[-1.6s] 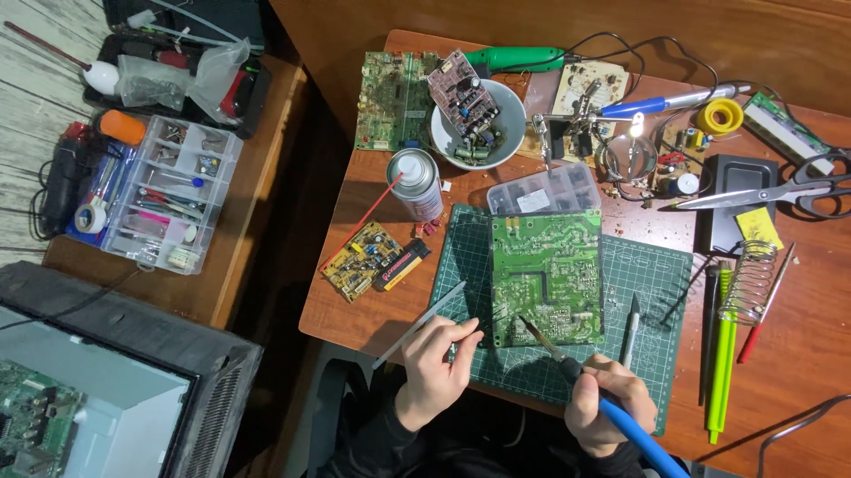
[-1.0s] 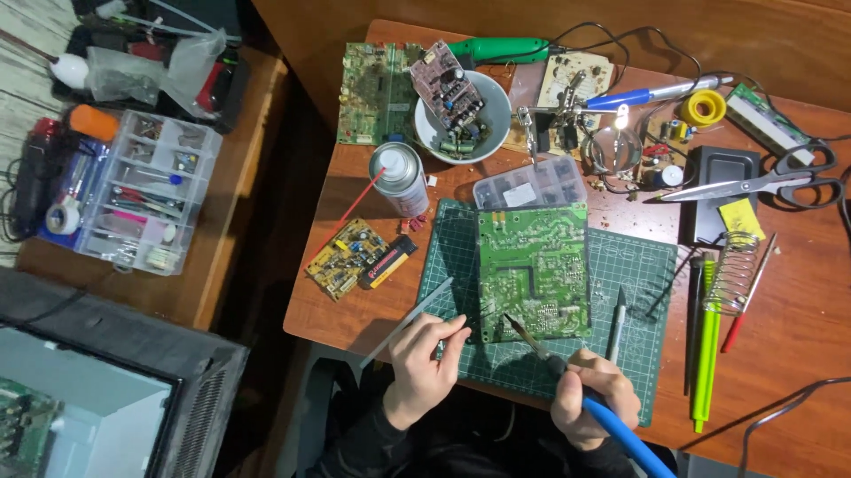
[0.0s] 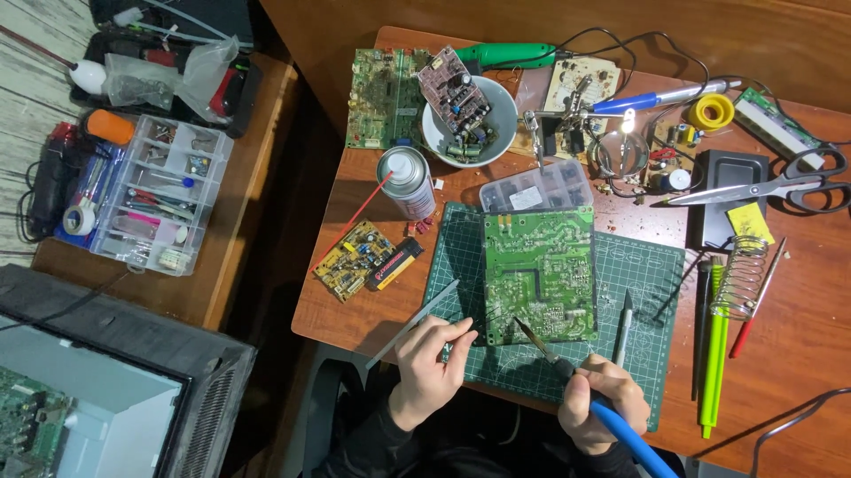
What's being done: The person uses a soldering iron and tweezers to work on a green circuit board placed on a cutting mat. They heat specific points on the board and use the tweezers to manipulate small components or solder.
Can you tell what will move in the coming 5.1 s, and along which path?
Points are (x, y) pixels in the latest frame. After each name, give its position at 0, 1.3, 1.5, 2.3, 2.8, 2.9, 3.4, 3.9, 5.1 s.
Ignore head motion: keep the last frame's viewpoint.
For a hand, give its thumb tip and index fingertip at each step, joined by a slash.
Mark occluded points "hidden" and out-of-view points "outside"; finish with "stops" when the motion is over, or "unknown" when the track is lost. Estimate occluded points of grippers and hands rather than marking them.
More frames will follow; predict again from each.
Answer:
blue-handled soldering iron: (600, 409) (595, 409) (595, 409) (594, 409) (592, 411) (594, 412) (596, 411) (596, 408) (623, 421)
black tweezers: (447, 351) (445, 351) (445, 351) (444, 350) (443, 351) (442, 352) (444, 352) (444, 351) (465, 341)
right hand: (582, 375)/(583, 383) (574, 375)/(575, 382) (572, 377)/(574, 381) (573, 377)/(577, 381) (571, 381)/(576, 384) (573, 382)/(577, 386) (575, 377)/(578, 384) (579, 377)/(582, 383) (615, 402)/(620, 389)

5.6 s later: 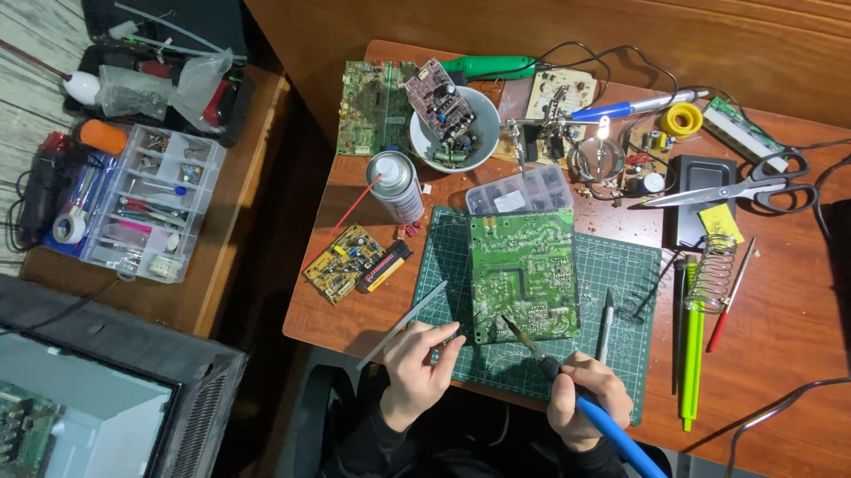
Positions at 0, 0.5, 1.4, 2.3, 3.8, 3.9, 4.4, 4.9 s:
blue-handled soldering iron: (586, 405) (582, 403) (580, 402) (580, 400) (579, 394) (580, 395) (618, 411) (670, 424)
black tweezers: (437, 353) (444, 344) (453, 338) (461, 335) (457, 338) (457, 338) (470, 343) (532, 366)
left hand: (462, 338)/(456, 325) (462, 337)/(456, 325) (464, 339)/(458, 327) (466, 338)/(460, 326) (463, 339)/(456, 330) (464, 340)/(456, 329) (479, 349)/(477, 335) (536, 368)/(531, 355)
right hand: (565, 371)/(566, 374) (561, 373)/(564, 373) (559, 373)/(562, 374) (558, 368)/(560, 373) (559, 369)/(563, 368) (559, 369)/(564, 367) (617, 394)/(622, 390) (660, 404)/(654, 394)

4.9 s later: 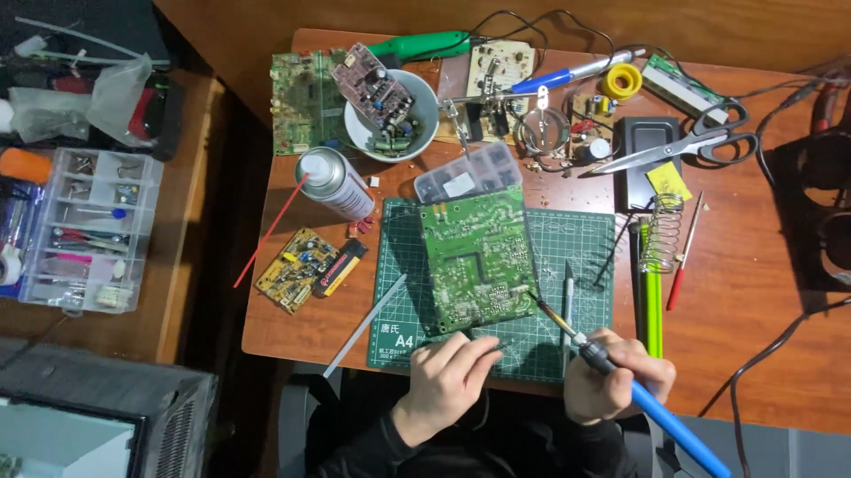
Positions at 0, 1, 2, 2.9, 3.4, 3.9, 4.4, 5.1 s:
blue-handled soldering iron: (630, 386) (612, 376) (553, 372) (545, 373) (537, 381) (536, 383) (535, 383) (526, 384)
black tweezers: (495, 348) (490, 352) (421, 325) stops
left hand: (499, 349)/(493, 337) (486, 358)/(486, 353) (422, 327)/(419, 315) stops
right hand: (618, 369)/(614, 359) (605, 358)/(600, 353) (540, 353)/(543, 348) (528, 350)/(530, 349) (515, 353)/(520, 353) (516, 358)/(520, 358) (512, 357)/(516, 359) (505, 360)/(510, 359)

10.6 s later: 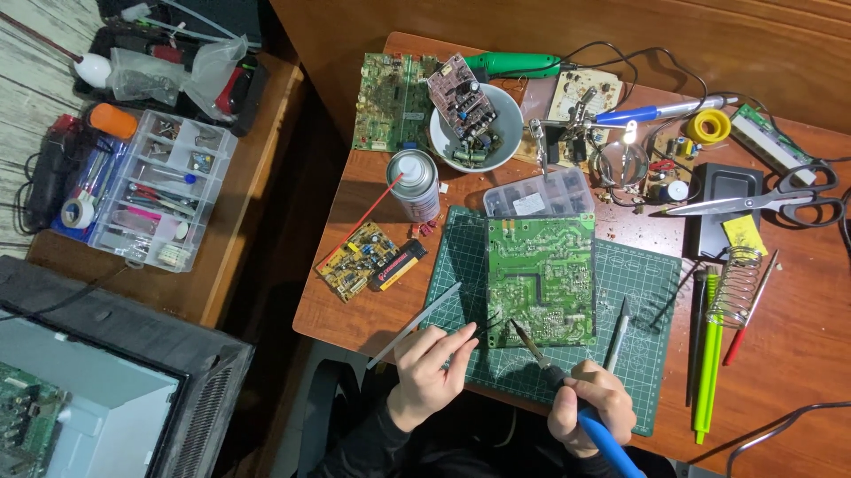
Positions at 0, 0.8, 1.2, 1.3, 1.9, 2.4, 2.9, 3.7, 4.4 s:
blue-handled soldering iron: (584, 417) (587, 417) (587, 415) (588, 416) (588, 417) (590, 416) (594, 416) (601, 403) (601, 405)
right hand: (567, 386)/(569, 390) (575, 386)/(573, 389) (572, 385)/(572, 389) (574, 387)/(574, 391) (573, 386)/(572, 390) (575, 384)/(574, 388) (579, 386)/(579, 389) (589, 376)/(587, 386) (588, 378)/(586, 387)

